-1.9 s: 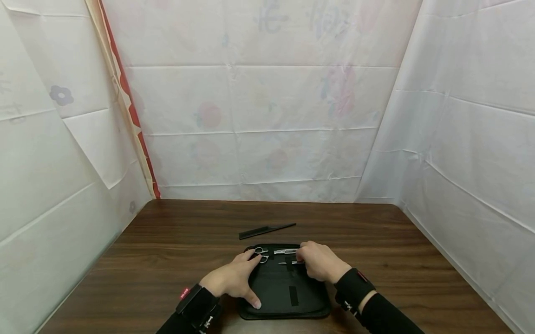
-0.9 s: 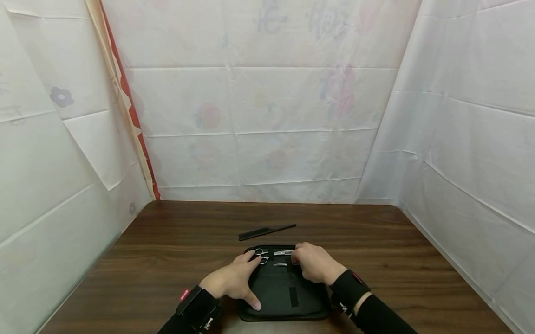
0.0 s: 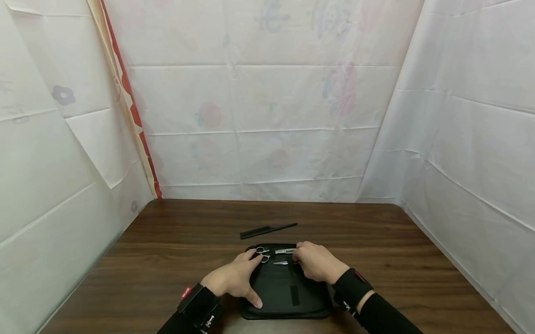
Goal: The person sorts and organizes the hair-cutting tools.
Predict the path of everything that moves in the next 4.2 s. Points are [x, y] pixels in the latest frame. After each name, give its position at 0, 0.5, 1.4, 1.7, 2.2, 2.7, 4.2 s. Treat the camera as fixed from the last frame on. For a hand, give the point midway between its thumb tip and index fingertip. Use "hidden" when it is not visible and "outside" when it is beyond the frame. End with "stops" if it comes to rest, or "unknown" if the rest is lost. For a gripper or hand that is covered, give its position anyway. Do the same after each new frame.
right hand: [290, 264] [300, 264] [301, 265] [300, 264] [299, 264] [297, 266] [292, 265]

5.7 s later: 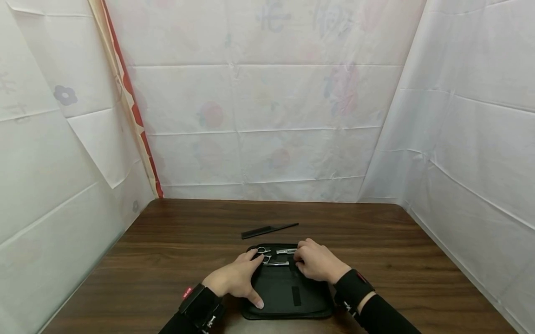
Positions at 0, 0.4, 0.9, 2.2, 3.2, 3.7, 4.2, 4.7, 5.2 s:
right hand: [290, 266] [296, 265] [302, 268] [301, 265] [300, 266] [298, 265] stops

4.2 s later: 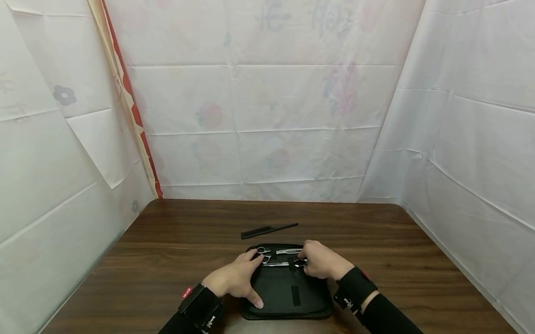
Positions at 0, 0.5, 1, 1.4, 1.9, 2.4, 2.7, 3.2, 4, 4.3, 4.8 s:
right hand: [296, 265] [294, 264] [294, 264] [294, 264] [293, 265] [292, 266] [289, 266] [289, 265] [288, 262] [288, 254] [278, 239]

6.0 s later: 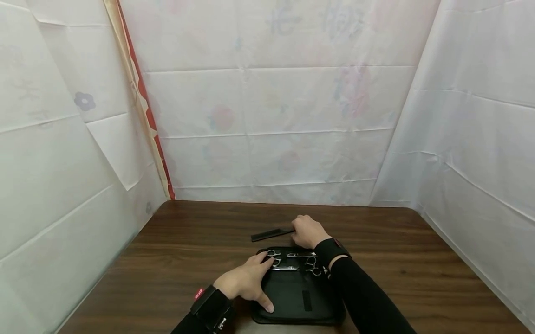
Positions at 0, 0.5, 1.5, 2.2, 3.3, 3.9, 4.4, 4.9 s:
black tail comb: [279, 233] [279, 232] [286, 237] [293, 234] [297, 238] [291, 247] [290, 253] [289, 260]
right hand: [286, 235] [280, 237] [289, 243] [295, 239] [300, 243] [299, 252] [298, 258] [296, 263]

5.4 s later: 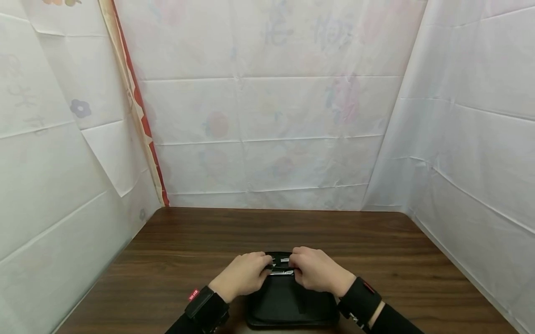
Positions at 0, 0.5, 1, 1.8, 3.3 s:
black tail comb: [282, 268] [282, 276] [282, 279] [283, 281] hidden

